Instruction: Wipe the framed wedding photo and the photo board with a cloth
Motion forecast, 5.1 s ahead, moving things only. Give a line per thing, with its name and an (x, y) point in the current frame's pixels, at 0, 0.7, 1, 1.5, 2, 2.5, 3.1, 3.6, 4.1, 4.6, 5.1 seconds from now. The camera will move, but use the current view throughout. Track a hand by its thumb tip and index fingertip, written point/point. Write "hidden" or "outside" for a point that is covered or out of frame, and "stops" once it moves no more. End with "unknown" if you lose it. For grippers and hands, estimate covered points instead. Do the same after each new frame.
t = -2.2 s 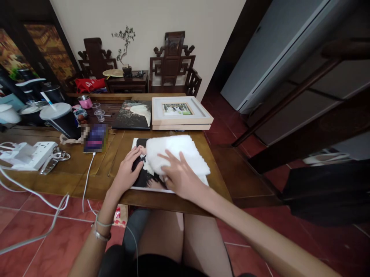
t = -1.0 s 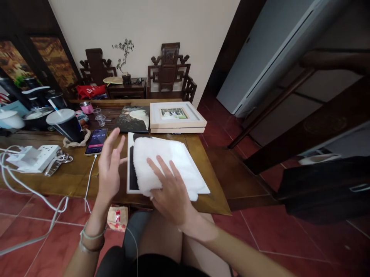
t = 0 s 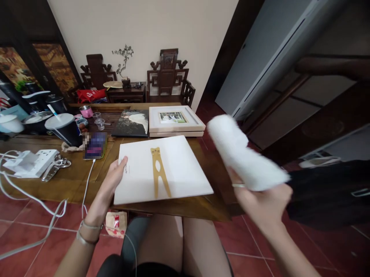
white cloth: (215, 168) (193, 172) (192, 174) (185, 147) (198, 188) (185, 152) (188, 165) (196, 184) (187, 153) (194, 176) (188, 157)
left hand: (130, 156)/(131, 162) (140, 164)/(129, 161) (139, 171)/(139, 159) (139, 169)/(140, 162) (139, 168)/(141, 159) stops

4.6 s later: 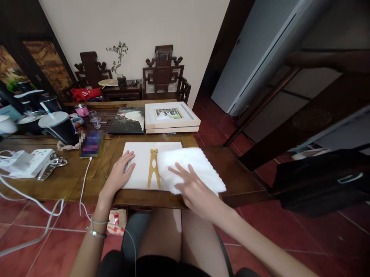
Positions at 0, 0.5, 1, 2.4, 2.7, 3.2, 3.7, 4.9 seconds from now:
white cloth: (190, 170) (184, 152) (192, 181) (181, 147) (191, 183) (179, 145) (191, 177) (170, 166)
right hand: (189, 193)/(177, 194) (183, 168)/(173, 170) (195, 205)/(182, 209) (170, 162)/(166, 161) (185, 211)/(178, 212) (171, 156)/(167, 158) (187, 204)/(181, 209) (159, 185)/(150, 181)

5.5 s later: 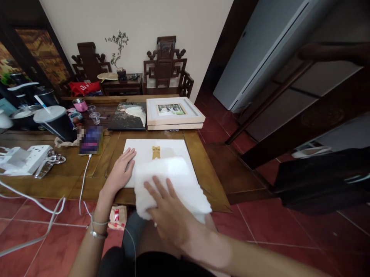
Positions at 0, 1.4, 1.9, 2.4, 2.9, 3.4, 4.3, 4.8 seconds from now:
white cloth: (169, 187) (156, 141) (175, 141) (198, 188) (184, 140) (199, 190) (199, 190) (192, 146)
right hand: (151, 221)/(147, 211) (142, 149)/(140, 152) (161, 145)/(162, 148) (203, 217)/(194, 224) (176, 151)/(171, 154) (205, 220)/(192, 227) (197, 224)/(194, 232) (185, 158)/(180, 162)

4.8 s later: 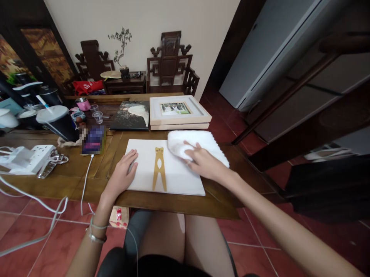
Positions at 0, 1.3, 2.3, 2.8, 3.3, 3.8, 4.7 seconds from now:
white cloth: (197, 148) (186, 163) (179, 175) (171, 150) (171, 179) (165, 149) (170, 159)
right hand: (189, 160)/(183, 164) (173, 188)/(165, 187) (164, 208)/(158, 203) (160, 168)/(154, 166) (150, 213)/(146, 205) (149, 164)/(144, 159) (154, 176)/(148, 171)

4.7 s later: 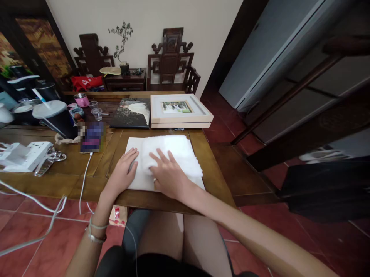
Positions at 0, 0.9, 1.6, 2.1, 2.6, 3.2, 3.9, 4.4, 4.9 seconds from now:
white cloth: (171, 158) (170, 151) (179, 139) (201, 182) (191, 136) (207, 194) (205, 178) (192, 150) (189, 178)
right hand: (155, 175)/(148, 169) (156, 163)/(150, 162) (166, 145)/(164, 147) (204, 209)/(200, 221) (184, 146)/(184, 151) (215, 226)/(204, 236) (198, 209)/(194, 214) (181, 163)/(176, 168) (176, 210)/(168, 209)

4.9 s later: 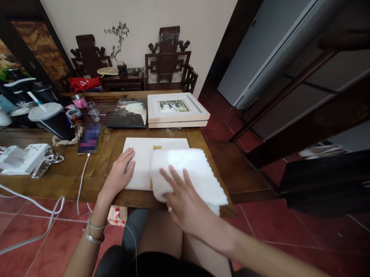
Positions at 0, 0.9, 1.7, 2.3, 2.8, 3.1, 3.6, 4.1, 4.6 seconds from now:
white cloth: (186, 177) (175, 167) (165, 144) (169, 161) (152, 163) (166, 176) (145, 141) (177, 139) (197, 172)
left hand: (136, 162)/(138, 153) (136, 161)/(137, 153) (134, 160)/(138, 153) (135, 161)/(137, 153) (125, 156)/(129, 142) (131, 158)/(138, 151) (135, 161)/(142, 158) stops
right hand: (173, 209)/(166, 208) (154, 198)/(150, 193) (151, 160)/(146, 155) (157, 183)/(150, 180) (140, 199)/(134, 195) (161, 209)/(154, 207) (133, 147)/(129, 150) (165, 144)/(164, 147) (193, 194)/(188, 202)

